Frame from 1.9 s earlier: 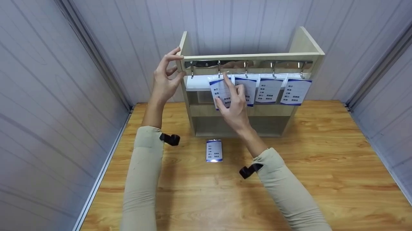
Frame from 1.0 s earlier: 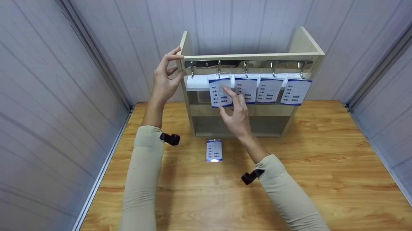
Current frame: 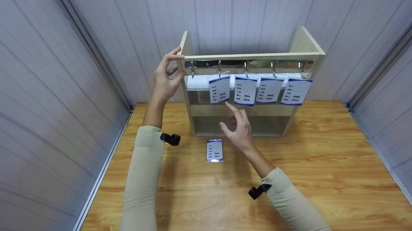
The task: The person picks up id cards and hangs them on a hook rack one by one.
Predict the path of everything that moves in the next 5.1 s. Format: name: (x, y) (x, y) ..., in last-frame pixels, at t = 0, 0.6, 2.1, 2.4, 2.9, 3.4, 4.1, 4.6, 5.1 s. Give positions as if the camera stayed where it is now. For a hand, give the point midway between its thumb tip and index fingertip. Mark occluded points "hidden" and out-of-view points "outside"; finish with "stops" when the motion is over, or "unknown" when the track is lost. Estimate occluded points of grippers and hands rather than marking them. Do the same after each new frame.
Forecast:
right hand: (222, 112) (216, 122) (210, 140) (210, 142) (209, 144) (209, 145) (209, 147) (210, 150) (211, 151)

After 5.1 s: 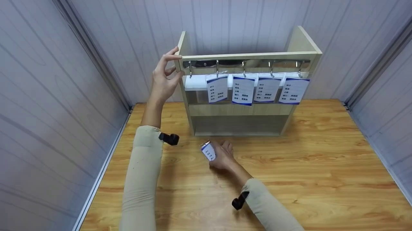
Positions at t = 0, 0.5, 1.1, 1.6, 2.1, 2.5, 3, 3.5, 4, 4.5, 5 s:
white and blue ID card: (209, 151) (209, 150) (209, 149) (211, 146) (214, 143) (214, 141) (212, 136) (211, 128) (210, 118) (206, 108) (203, 101)
right hand: (209, 151) (209, 149) (210, 148) (211, 145) (212, 142) (212, 140) (211, 135) (209, 126) (207, 116) (203, 106) (200, 98)

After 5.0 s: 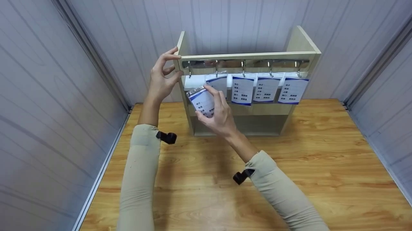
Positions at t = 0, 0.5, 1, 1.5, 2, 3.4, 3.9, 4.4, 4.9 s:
white and blue ID card: (203, 101) (199, 94) (196, 90) (195, 89) (194, 89) (193, 91) stops
right hand: (199, 98) (195, 90) (191, 87) (190, 85) (190, 84) (191, 86) (193, 92) (194, 99) (194, 106)

